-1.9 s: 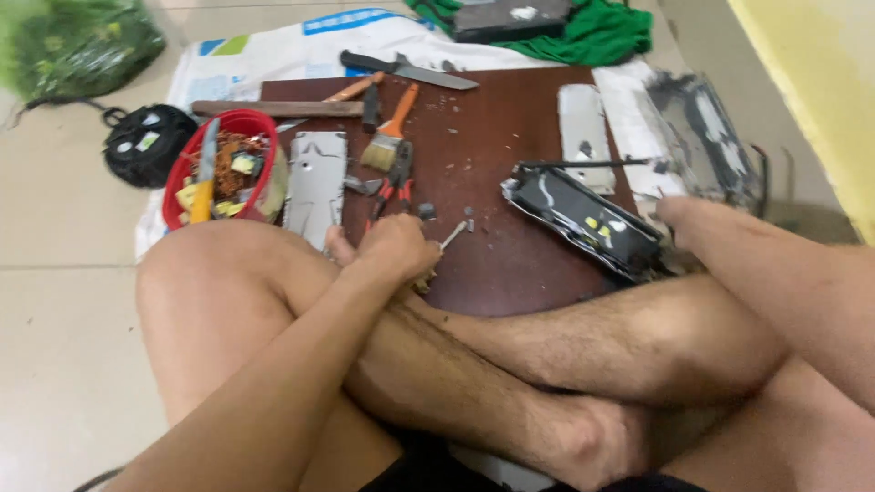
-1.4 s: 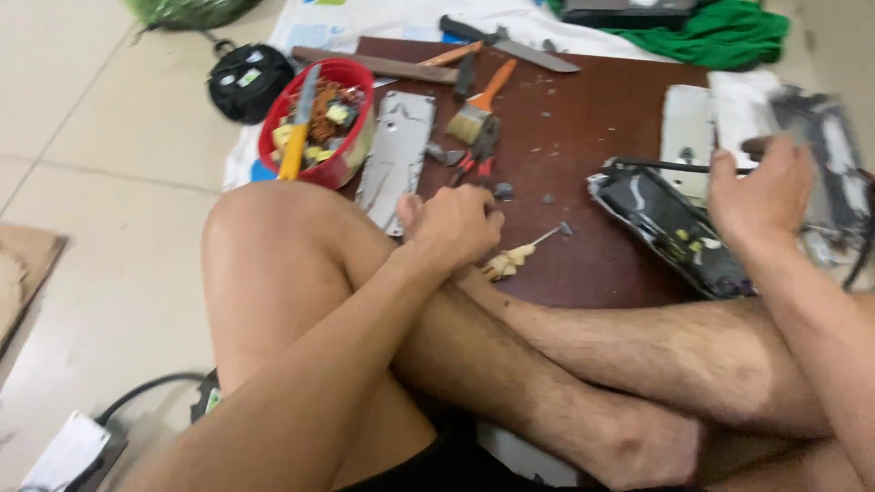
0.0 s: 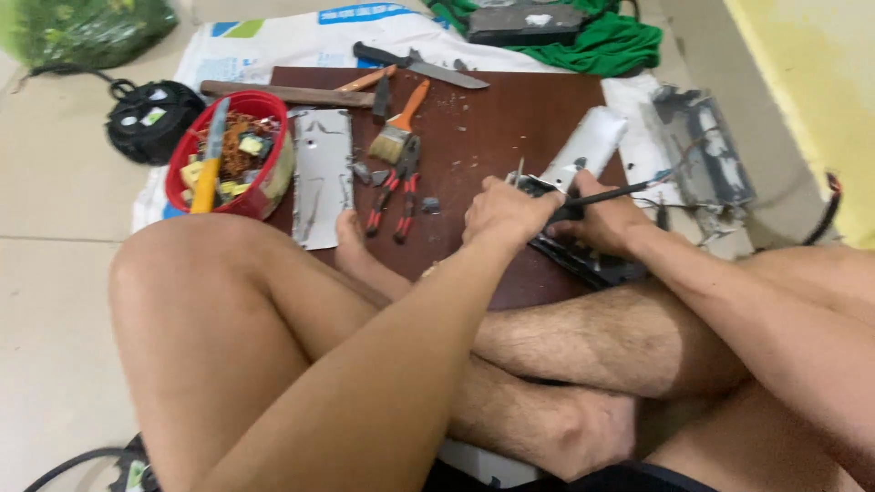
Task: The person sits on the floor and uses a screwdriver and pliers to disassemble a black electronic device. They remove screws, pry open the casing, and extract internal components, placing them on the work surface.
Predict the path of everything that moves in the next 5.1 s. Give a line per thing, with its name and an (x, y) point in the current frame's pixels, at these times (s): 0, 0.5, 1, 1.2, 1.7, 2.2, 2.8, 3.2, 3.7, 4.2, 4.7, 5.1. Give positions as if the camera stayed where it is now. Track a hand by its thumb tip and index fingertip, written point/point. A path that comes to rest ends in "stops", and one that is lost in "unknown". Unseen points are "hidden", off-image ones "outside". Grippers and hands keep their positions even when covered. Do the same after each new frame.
black electronic device with cables: (581, 239) (575, 233) (583, 202) (597, 196) (573, 209) (563, 248) (577, 260) (578, 259) (587, 264) (565, 259) (560, 270) (552, 265)
yellow-handled screwdriver: (514, 202) (491, 219) (467, 242) (464, 247) (453, 250) (468, 250) hidden hidden hidden (521, 247) (520, 256) (513, 271)
left hand: (559, 198)/(497, 198) (526, 228)/(506, 226) (473, 256)/(476, 259) (471, 262)/(475, 266) (469, 263)/(455, 247) (466, 259)/(466, 257) (473, 245)/(468, 241) (493, 240)/(483, 240) (517, 257)/(517, 259) (505, 242)/(531, 251) (502, 285)/(501, 287) (512, 253)/(511, 273)
right hand: (549, 235)/(571, 202) (554, 214)/(564, 202) (555, 206)/(569, 176) (575, 188)/(580, 164) (556, 202)/(567, 174) (509, 226)/(530, 197) (516, 249)/(531, 231) (517, 248)/(530, 226) (529, 243)/(528, 215) (526, 241)/(532, 212) (520, 253)/(522, 221) (526, 243)/(530, 206)

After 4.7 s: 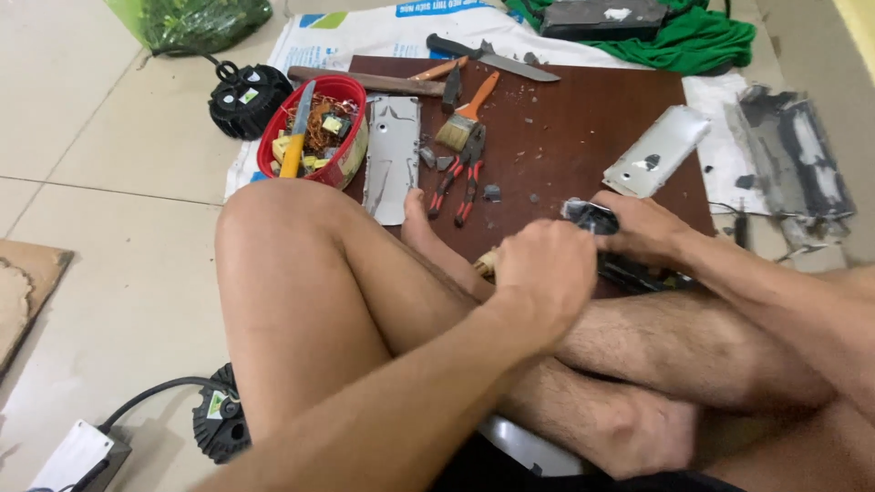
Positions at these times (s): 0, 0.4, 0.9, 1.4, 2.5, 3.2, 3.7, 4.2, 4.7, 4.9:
yellow-handled screwdriver: (585, 238) (573, 255) hidden hidden hidden (564, 239) (563, 241) (556, 244) (549, 247) (544, 243)
left hand: (563, 264)/(561, 267) (576, 236)/(571, 257) (577, 229)/(588, 243) (567, 252)/(569, 260) (568, 223)/(579, 249) (568, 243)/(543, 253) (551, 261)/(544, 262) (545, 251)/(540, 225) (537, 269)/(524, 243) (548, 245)/(525, 252)
right hand: (580, 243)/(584, 212) (587, 233)/(595, 197) (585, 239)/(585, 204) (586, 239)/(597, 214) (587, 240)/(594, 215) (577, 238)/(587, 214) stops

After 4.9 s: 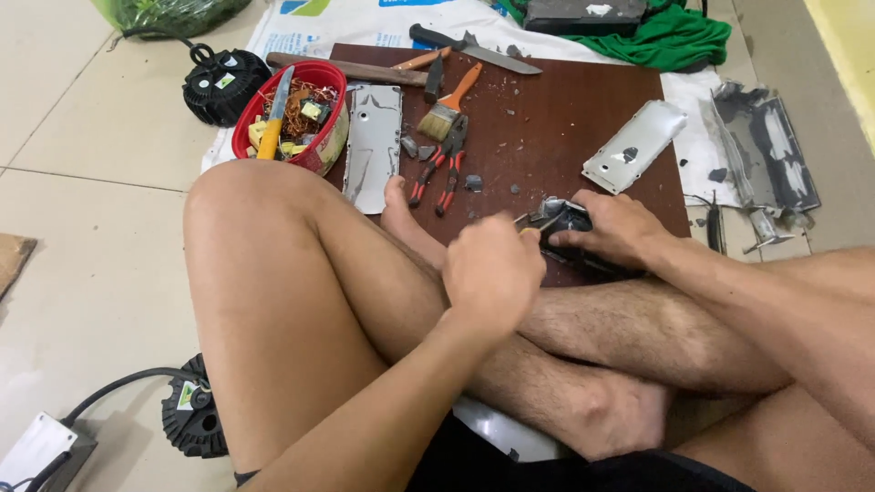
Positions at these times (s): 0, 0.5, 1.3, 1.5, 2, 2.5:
yellow-handled screwdriver: (528, 236) (529, 248) (537, 252) (529, 257) (538, 244) (542, 250)
left hand: (532, 238)/(509, 246) (528, 259)/(510, 264) (550, 276)/(535, 280) (531, 265)/(508, 270) (545, 251)/(512, 240) (543, 278)/(512, 240)

